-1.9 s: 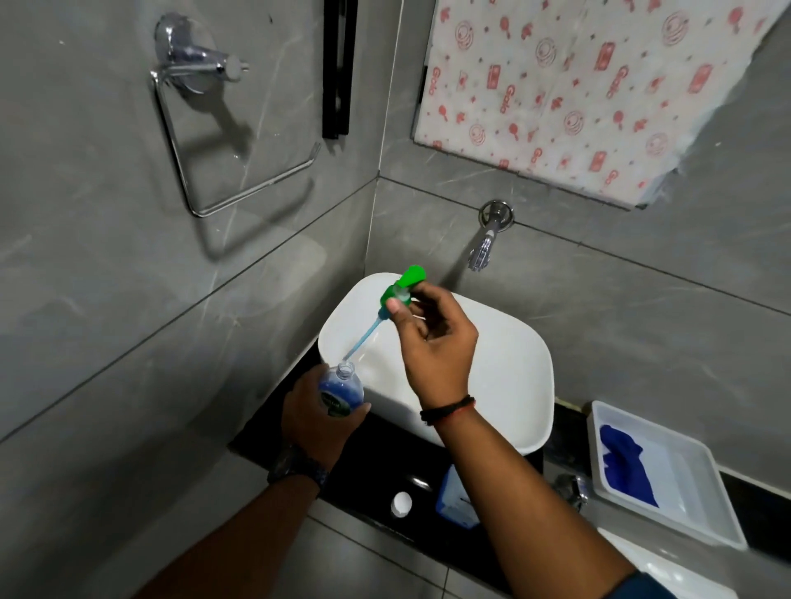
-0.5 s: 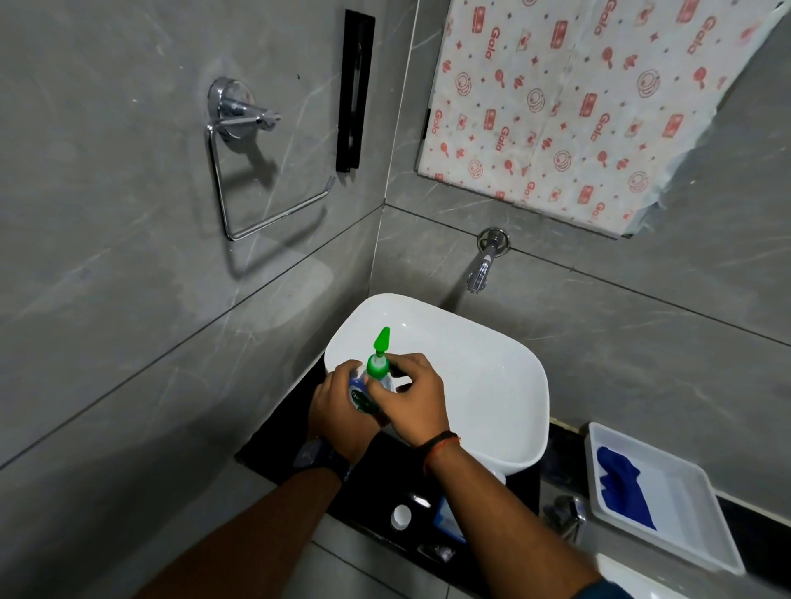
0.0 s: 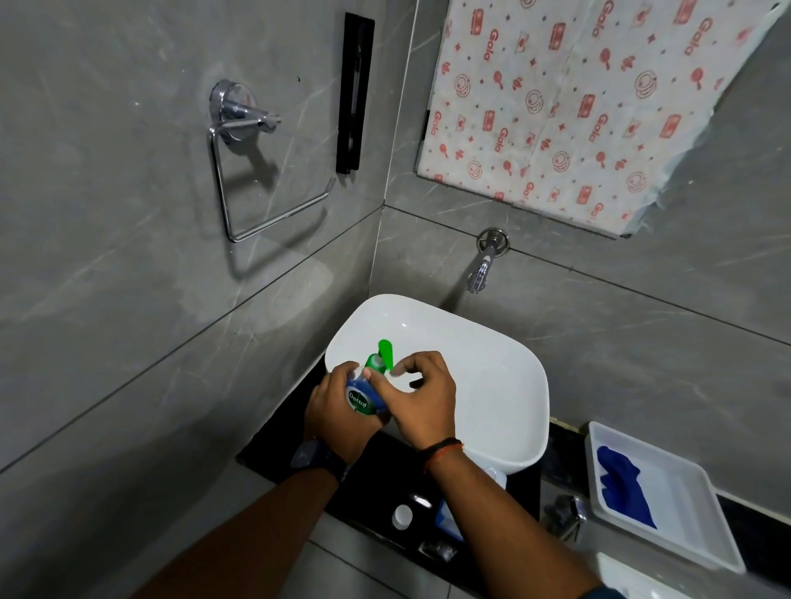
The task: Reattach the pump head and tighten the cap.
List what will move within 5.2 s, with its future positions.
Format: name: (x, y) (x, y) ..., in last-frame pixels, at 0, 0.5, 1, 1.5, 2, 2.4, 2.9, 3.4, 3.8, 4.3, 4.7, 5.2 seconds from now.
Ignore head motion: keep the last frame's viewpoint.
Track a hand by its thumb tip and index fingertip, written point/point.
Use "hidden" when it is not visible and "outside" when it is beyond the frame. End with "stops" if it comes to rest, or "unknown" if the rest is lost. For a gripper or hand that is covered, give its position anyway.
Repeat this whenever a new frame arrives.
green pump head: (379, 358) (383, 360) (386, 361) (387, 363) (381, 363) (379, 369) (374, 369) (351, 376) (311, 391) (296, 410) stops
clear hand soap bottle: (365, 394) (366, 396) (371, 398) (373, 403) (367, 400) (364, 403) (361, 404) (349, 404) (309, 417) (297, 434) stops
left hand: (387, 400)/(363, 370) (384, 401)/(366, 369) (389, 404)/(371, 375) (394, 421)/(370, 375) (384, 411)/(363, 375) (379, 413)/(360, 378) (371, 412)/(357, 375) (374, 422)/(341, 376) (337, 435)/(305, 400) (326, 446)/(297, 406) (319, 430)/(272, 398) (428, 475)/(407, 448)
right hand: (369, 370)/(388, 365) (365, 380)/(380, 359) (370, 374)/(384, 362) (374, 377)/(379, 372) (370, 383)/(388, 379) (362, 389)/(376, 360) (347, 388)/(373, 346) (358, 367)/(349, 355) (354, 446)/(362, 426) (321, 474)/(342, 439) (342, 443)/(360, 417) (510, 436)/(524, 428)

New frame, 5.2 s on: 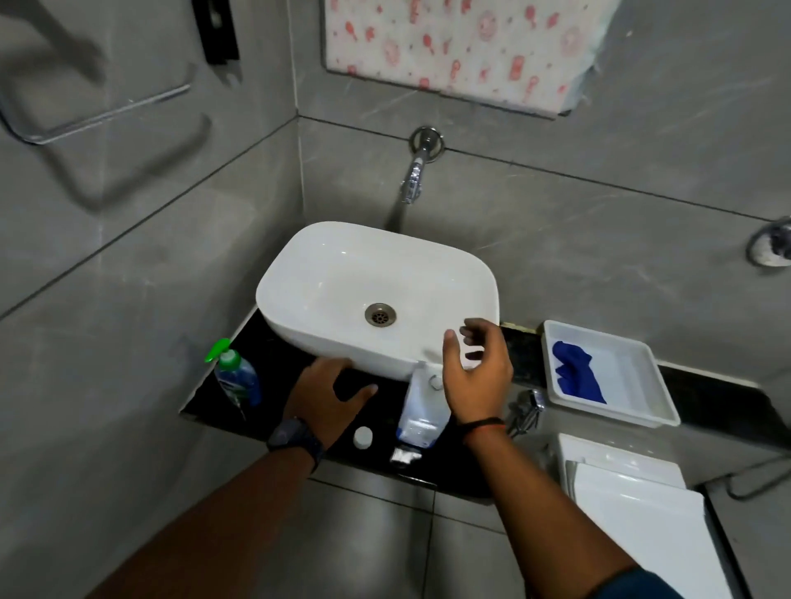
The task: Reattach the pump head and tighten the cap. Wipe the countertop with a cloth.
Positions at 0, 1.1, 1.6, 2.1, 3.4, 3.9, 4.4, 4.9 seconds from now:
white screw cap: (362, 437) (429, 352) (432, 358) (424, 355) (435, 337) (434, 339) (433, 333) (665, 303)
white refill bottle with blue label: (424, 409) (422, 396) (424, 400) (421, 400) (423, 382) (423, 385) (423, 384) (629, 338)
left hand: (376, 393)/(354, 372) (445, 367)/(438, 342) (433, 372)/(443, 344) (443, 374)/(426, 348) (442, 351)/(434, 322) (441, 357)/(438, 330) (439, 348)/(449, 323) (598, 322)/(583, 289)
right hand: (450, 339)/(465, 329) (405, 414)/(431, 367) (406, 416)/(434, 367) (404, 415)/(431, 366) (410, 395)/(439, 353) (407, 398)/(435, 355) (415, 397)/(435, 350) (617, 347)/(646, 324)

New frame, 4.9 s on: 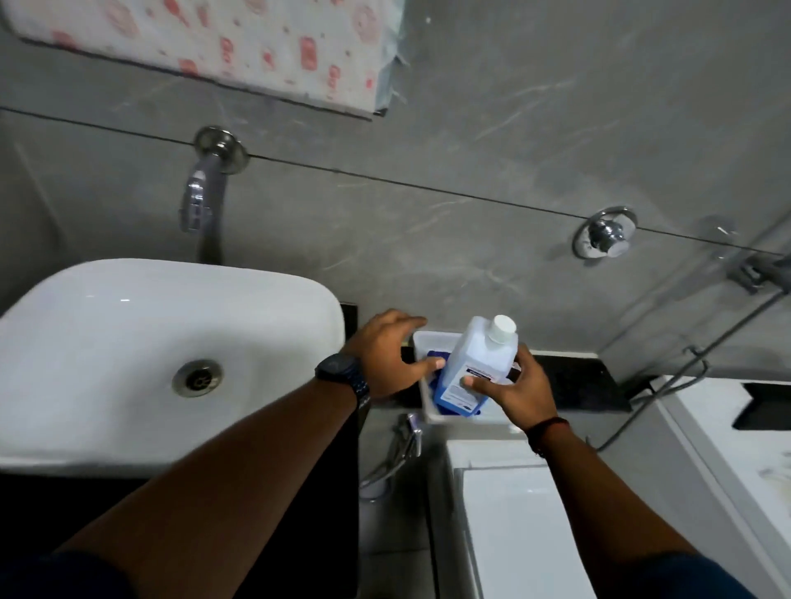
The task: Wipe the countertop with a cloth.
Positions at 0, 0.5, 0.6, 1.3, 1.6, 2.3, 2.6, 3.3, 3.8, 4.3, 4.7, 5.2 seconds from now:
white refill bottle with blue label: (476, 367) (499, 344) stops
blue cloth: (438, 371) (438, 371) (438, 371) (447, 372) (449, 368) (369, 491) (286, 521) (108, 552) (303, 514) (126, 558) (278, 526) (369, 499)
left hand: (439, 363)/(422, 321) (455, 367)/(432, 329) (453, 367)/(428, 328) (440, 361)/(424, 334) (441, 359)/(428, 333) (320, 519)/(321, 474) (172, 586)/(163, 501) (51, 582)/(47, 525) (134, 591)/(106, 522) outside/(65, 536) (121, 590)/(85, 530) (307, 527)/(305, 495)
right hand: (464, 383)/(490, 348) (497, 357)/(506, 330) (497, 357)/(504, 331) (442, 380)/(450, 361) (450, 370)/(448, 355) (366, 484)/(377, 452) (284, 529)/(300, 486) (110, 566)/(105, 516) (300, 518)/(306, 479) (131, 578)/(127, 527) (274, 532)/(274, 494) (378, 500)/(374, 466)

